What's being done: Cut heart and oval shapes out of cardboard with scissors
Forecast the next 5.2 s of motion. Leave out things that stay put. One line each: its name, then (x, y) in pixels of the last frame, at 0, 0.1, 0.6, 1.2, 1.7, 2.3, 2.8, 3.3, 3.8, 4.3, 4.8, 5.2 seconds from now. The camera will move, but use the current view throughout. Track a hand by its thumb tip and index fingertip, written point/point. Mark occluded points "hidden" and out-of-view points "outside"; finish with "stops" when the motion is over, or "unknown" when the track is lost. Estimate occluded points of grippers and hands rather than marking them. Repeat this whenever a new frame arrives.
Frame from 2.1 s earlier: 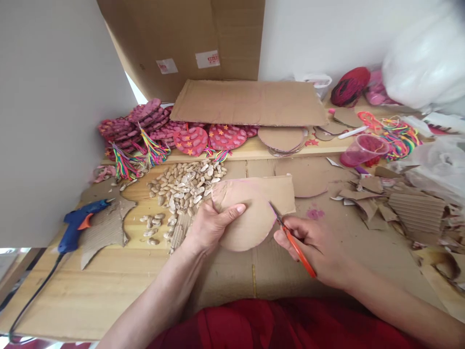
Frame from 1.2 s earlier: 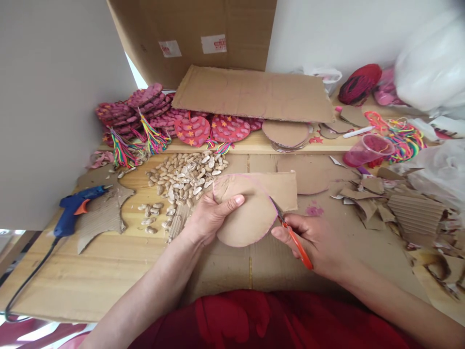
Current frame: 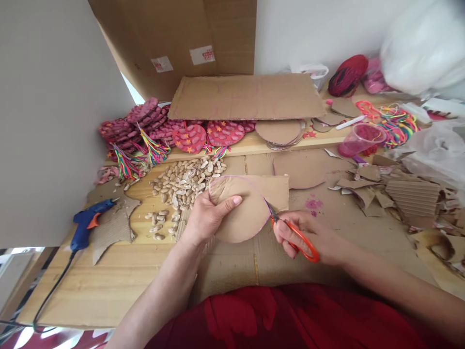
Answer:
orange-handled scissors: (291, 230) (292, 229) (290, 217) (311, 204) (305, 210) (307, 201) (295, 229) (295, 232) (296, 233) (294, 233) stops
rounded cardboard piece with pink outline: (241, 208) (240, 208) (228, 198) (253, 220) (250, 223) (263, 246) (236, 210) (245, 222) (245, 227) stops
left hand: (242, 198)/(238, 185) (242, 199)/(238, 184) (224, 185)/(220, 174) (253, 206)/(251, 197) (244, 198)/(247, 195) (259, 208)/(266, 204) (234, 191)/(235, 186) (246, 200)/(246, 198) (247, 202)/(247, 202) stops
right hand: (272, 225)/(283, 242) (273, 223)/(281, 243) (271, 222)/(290, 226) (283, 213)/(277, 198) (277, 218)/(273, 207) (276, 216)/(286, 211) (272, 237)/(292, 238) (271, 230)/(284, 241) (272, 232)/(287, 244) (273, 230)/(294, 243) stops

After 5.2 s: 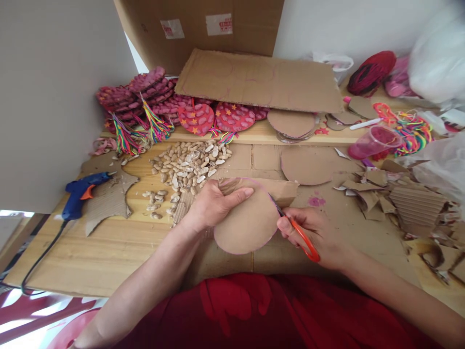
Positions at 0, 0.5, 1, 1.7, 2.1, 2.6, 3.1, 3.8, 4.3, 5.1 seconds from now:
rounded cardboard piece with pink outline: (247, 216) (245, 216) (247, 218) (245, 217) (246, 224) (248, 224) (248, 224) (245, 222) (250, 227) (250, 236)
left hand: (253, 189)/(254, 192) (254, 190)/(253, 193) (255, 193)/(255, 194) (253, 192)/(254, 191) (257, 198)/(254, 199) (255, 200)/(252, 195) (259, 197)/(257, 199) (257, 195)/(256, 195) (263, 202)/(264, 201) (264, 211)/(264, 205)

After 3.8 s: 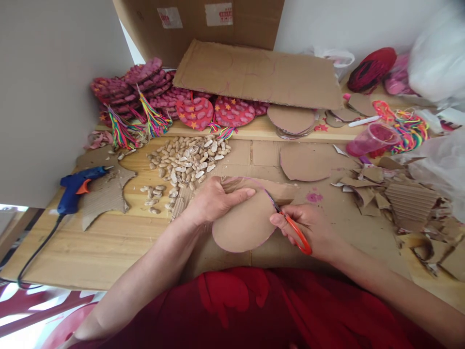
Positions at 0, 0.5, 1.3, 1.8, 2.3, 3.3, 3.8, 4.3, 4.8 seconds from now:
orange-handled scissors: (289, 222) (295, 223) (293, 229) (296, 240) (308, 231) (330, 200) (306, 205) (293, 198) (288, 212)
rounded cardboard piece with pink outline: (244, 216) (249, 222) (249, 230) (249, 239) (252, 247) (250, 217) (247, 215) (246, 206) (244, 200)
left hand: (256, 190)/(256, 190) (262, 197)/(263, 196) (263, 206)/(264, 200) (267, 215)/(271, 210) (275, 232)/(279, 225) (257, 204)/(257, 193) (259, 204)/(257, 193) (251, 189)/(249, 190) (246, 181)/(242, 181)
right hand: (268, 217)/(289, 234) (271, 217)/(290, 235) (268, 224)/(297, 238) (269, 233)/(300, 243) (283, 222)/(304, 241) (320, 200)/(321, 203) (277, 211)/(281, 211) (272, 200)/(280, 210) (270, 220)/(284, 225)

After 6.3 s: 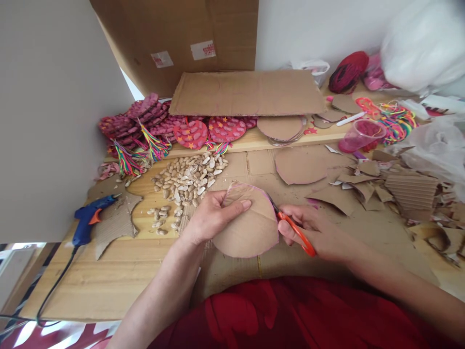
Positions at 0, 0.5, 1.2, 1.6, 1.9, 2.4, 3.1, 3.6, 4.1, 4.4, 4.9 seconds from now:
rounded cardboard piece with pink outline: (246, 220) (247, 219) (247, 219) (247, 219) (255, 227) (247, 221) (246, 221) (246, 222) stops
left hand: (251, 203)/(250, 205) (251, 200)/(250, 200) (252, 200)/(251, 200) (250, 200)/(249, 201) (258, 209)/(261, 206) (253, 200)/(247, 197) (251, 202)/(246, 196) (252, 204)/(248, 197) stops

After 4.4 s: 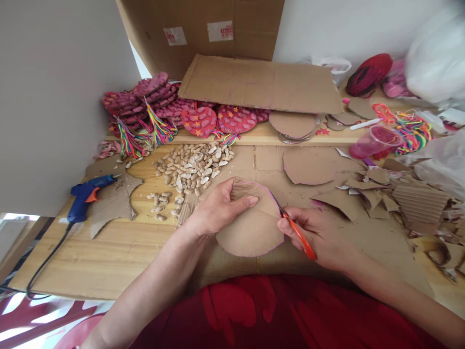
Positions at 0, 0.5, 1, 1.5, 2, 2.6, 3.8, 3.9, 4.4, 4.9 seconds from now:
rounded cardboard piece with pink outline: (251, 219) (250, 220) (250, 220) (250, 220) (250, 223) (250, 223) (248, 224) (248, 224) (247, 228) (245, 231)
left hand: (260, 198)/(255, 191) (261, 200)/(255, 194) (262, 201)/(257, 195) (262, 200)/(258, 194) (263, 203)/(259, 197) (262, 204)/(260, 197) (259, 199)/(261, 198) (257, 195)/(262, 197) (260, 199)/(261, 204) (258, 201)/(262, 202)
right hand: (274, 223)/(295, 236) (274, 226)/(296, 235) (274, 226)/(299, 236) (275, 225)/(297, 237) (275, 226)/(295, 239) (275, 227)/(298, 239) (273, 226)/(298, 239) (273, 228)/(297, 239) (274, 231)/(297, 241) (274, 234)/(299, 243)

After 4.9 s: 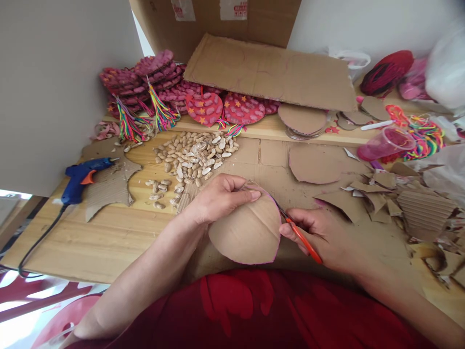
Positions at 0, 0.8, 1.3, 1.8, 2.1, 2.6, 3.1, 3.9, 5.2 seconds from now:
orange-handled scissors: (296, 230) (298, 233) (296, 234) (295, 233) (294, 235) (295, 236) (295, 240) (318, 215) (311, 214)
rounded cardboard piece with pink outline: (246, 225) (246, 228) (246, 232) (245, 233) (245, 234) (244, 235) (244, 241) (266, 190) (257, 189)
left hand: (262, 195)/(265, 197) (264, 200)/(267, 203) (265, 203)/(267, 208) (264, 203)/(268, 208) (265, 205)/(271, 209) (265, 208)/(270, 211) (268, 219)/(268, 221) (253, 171)/(248, 163) (255, 174)/(243, 159)
right hand: (276, 230)/(300, 241) (276, 231)/(302, 244) (274, 233)/(297, 244) (274, 233)/(299, 245) (274, 235)/(298, 245) (275, 236)/(299, 245) (273, 242)/(302, 249) (304, 202)/(312, 227) (295, 204)/(310, 226)

